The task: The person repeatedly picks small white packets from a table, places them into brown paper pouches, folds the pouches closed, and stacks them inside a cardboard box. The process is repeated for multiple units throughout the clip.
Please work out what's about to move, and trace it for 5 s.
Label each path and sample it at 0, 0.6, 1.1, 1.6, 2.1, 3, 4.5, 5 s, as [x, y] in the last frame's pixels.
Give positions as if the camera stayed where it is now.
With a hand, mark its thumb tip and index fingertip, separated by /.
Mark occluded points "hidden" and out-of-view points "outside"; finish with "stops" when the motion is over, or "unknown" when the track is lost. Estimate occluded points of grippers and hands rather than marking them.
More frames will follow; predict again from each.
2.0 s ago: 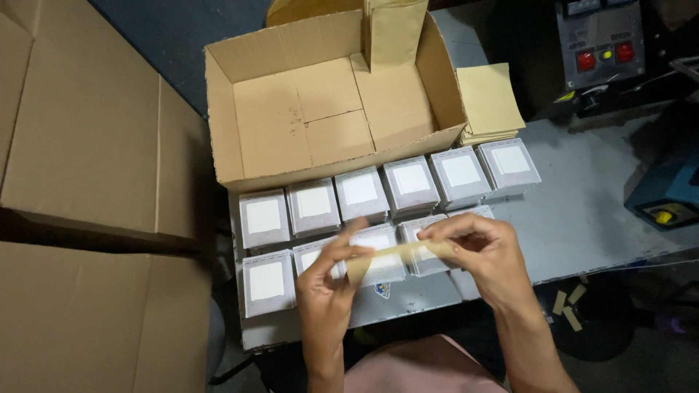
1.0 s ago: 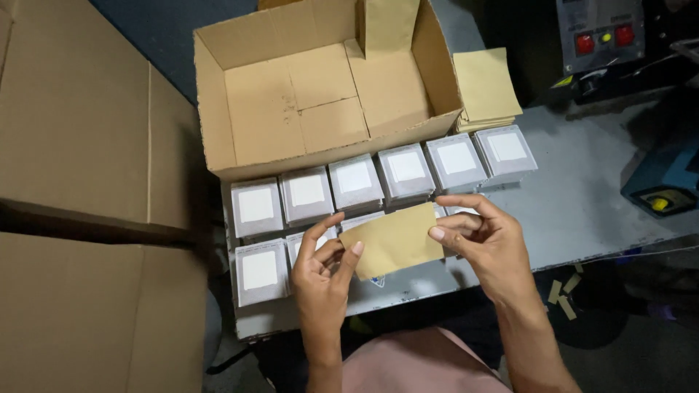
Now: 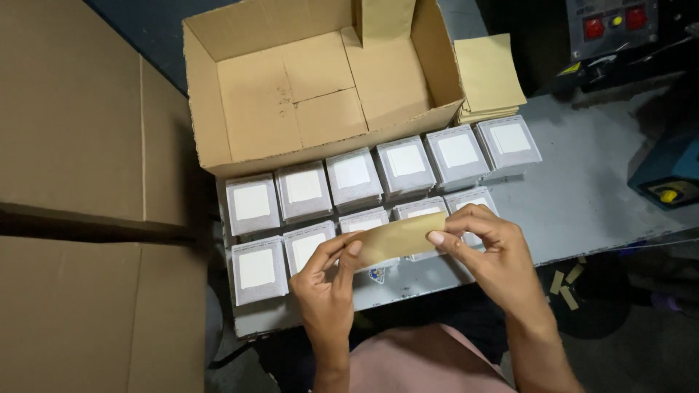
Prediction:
brown paper pouch: [398, 239] [399, 243] [410, 235] [418, 247] [426, 275] [395, 251] [373, 242] [372, 247]
small white packet: [471, 204] [471, 204] [471, 204] [471, 204] [471, 204] [471, 204] [474, 254] [446, 267]
left hand: [357, 246]/[356, 236] [353, 241]/[360, 240] [370, 250]/[362, 233] [376, 266]/[368, 245] [378, 264]/[383, 258] [410, 275]/[355, 206] [370, 249]/[338, 210] [379, 259]/[333, 219]
right hand: [432, 237]/[432, 240] [438, 235]/[426, 234] [449, 240]/[424, 227] [460, 245]/[434, 229] [465, 272]/[438, 257] [408, 309]/[406, 259] [472, 261]/[498, 249] [457, 271]/[464, 270]

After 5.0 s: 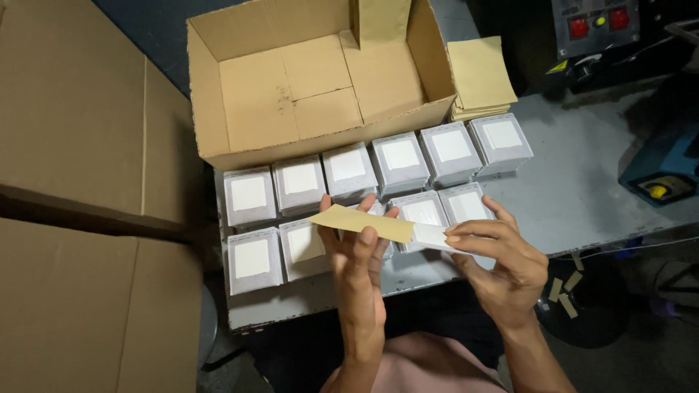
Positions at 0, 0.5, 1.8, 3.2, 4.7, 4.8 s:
brown paper pouch: [364, 224] [373, 226] [441, 235] [412, 249] [421, 192] [425, 187]
left hand: [370, 231]/[327, 199] [384, 238]/[333, 201] [388, 263]/[377, 202] [390, 253]/[394, 246] [385, 176]/[384, 182] [386, 175]/[383, 179]
right hand: [447, 246]/[453, 243] [431, 246]/[428, 239] [459, 236]/[475, 220] [418, 265]/[417, 236] [435, 225]/[427, 219] [441, 217]/[427, 215]

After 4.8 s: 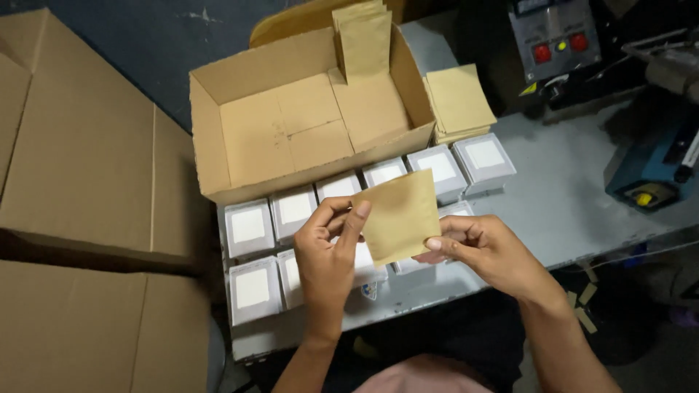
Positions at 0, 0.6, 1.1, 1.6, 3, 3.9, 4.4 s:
brown paper pouch: [399, 216] [398, 70] [371, 52] [367, 53] stops
brown paper pouch: [460, 98] [460, 98] [460, 98] [460, 98] [461, 98] [403, 226] [405, 254]
left hand: [364, 207]/[363, 210] [365, 50]/[364, 53] [353, 46]/[350, 44] [344, 49]/[337, 34] [362, 124]/[348, 109] [373, 242]/[375, 245] [380, 271]/[345, 221]
right hand: [420, 242]/[407, 241] [426, 52]/[434, 30] [404, 34]/[403, 30] [397, 37]/[398, 35] [456, 130]/[483, 92] [437, 212]/[434, 216] [436, 235]/[439, 243]

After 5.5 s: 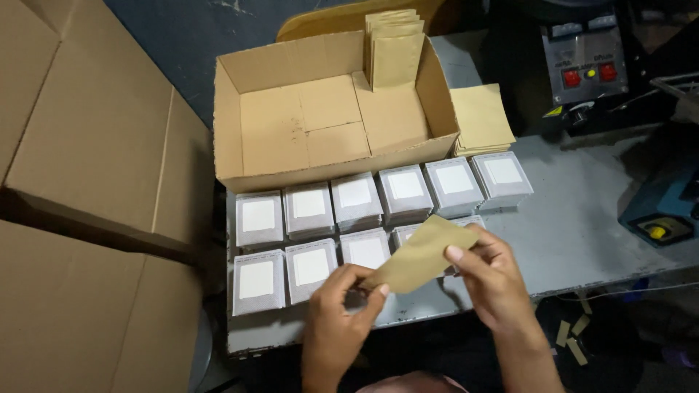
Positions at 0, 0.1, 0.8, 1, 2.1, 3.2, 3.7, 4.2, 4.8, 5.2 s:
brown paper pouch: [422, 254] [411, 258] [399, 268] [391, 270] [390, 277] [403, 271] [409, 269] [412, 268] [425, 262] [417, 267]
left hand: [385, 289]/[379, 287] [364, 279]/[364, 280] [368, 271]/[352, 246] [363, 275]/[357, 269] [358, 278]/[355, 281] [371, 285]/[366, 279] [370, 271]/[368, 266] [365, 262]/[370, 260] [381, 282]/[370, 247] [362, 258]/[370, 254]
right hand: [452, 252]/[453, 247] [447, 257]/[455, 260] [449, 258]/[434, 248] [435, 260]/[446, 223] [430, 279]/[452, 268] [438, 281]/[437, 279] [456, 265]/[436, 270] [450, 274]/[425, 256] [474, 260]/[472, 286] [461, 273]/[430, 261]

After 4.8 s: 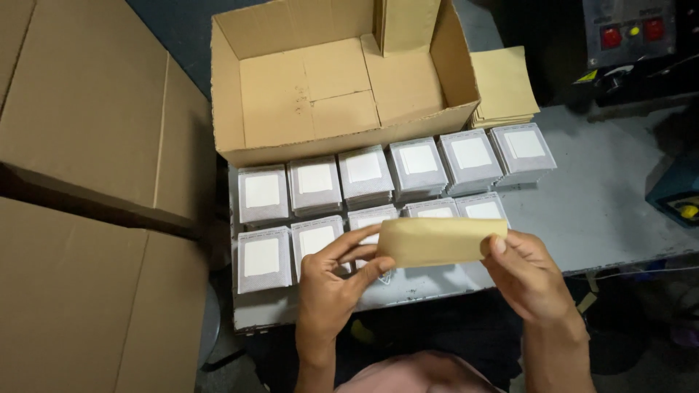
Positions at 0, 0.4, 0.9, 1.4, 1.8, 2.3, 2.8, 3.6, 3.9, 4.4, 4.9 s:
brown paper pouch: [441, 241] [433, 246] [423, 230] [379, 211] [378, 204] [382, 207] [427, 227] [427, 236] [424, 237] [422, 245] [434, 245]
left hand: [394, 263]/[382, 224] [375, 237]/[383, 232] [392, 260]/[322, 201] [399, 217]/[340, 179] [402, 209]/[340, 175] [405, 214]/[351, 179] [403, 231]/[366, 191] [416, 245]/[398, 240] [413, 245]/[391, 242] [376, 233]/[383, 235] [377, 230]/[390, 229]
right hand: [495, 239]/[491, 267] [481, 253]/[446, 240] [447, 296]/[443, 235] [460, 270]/[459, 236] [481, 238]/[517, 207] [492, 232]/[506, 218] [473, 241]/[503, 226] [459, 236]/[465, 227] [462, 245]/[460, 233] [470, 247]/[438, 239] [480, 249]/[461, 265]

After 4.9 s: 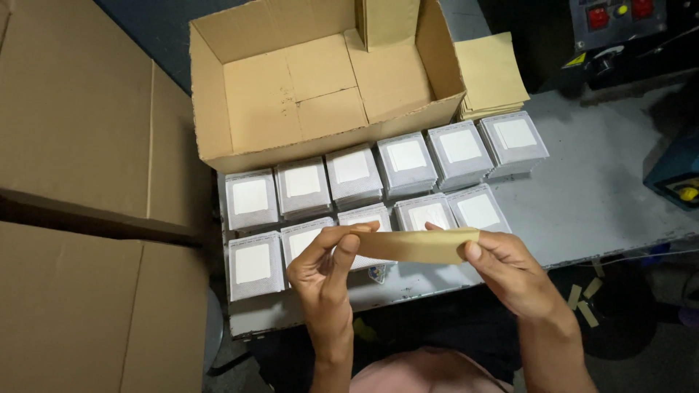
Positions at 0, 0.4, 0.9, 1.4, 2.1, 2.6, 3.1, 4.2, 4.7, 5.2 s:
brown paper pouch: [416, 246] [420, 228] [382, 221] [368, 212] [372, 209] [374, 217] [385, 222] [477, 229] [399, 217] [401, 214]
small white packet: [477, 211] [477, 211] [477, 211] [477, 211] [508, 214] [466, 239] [463, 243] hidden hidden hidden
left hand: [354, 236]/[368, 233] [374, 255]/[316, 188] [408, 240]/[333, 184] [390, 223]/[320, 181] [390, 214]/[323, 185] [396, 225]/[323, 190] [414, 230]/[334, 196] [432, 238]/[410, 197] [373, 214]/[380, 226] [370, 210]/[381, 213]
right hand: [465, 247]/[448, 264] [457, 271]/[433, 237] [429, 276]/[425, 224] [474, 230]/[508, 197] [499, 227]/[527, 214] [466, 245]/[473, 236] [448, 245]/[456, 234] [503, 209]/[505, 202] [432, 249]/[426, 232] [438, 257]/[439, 219]

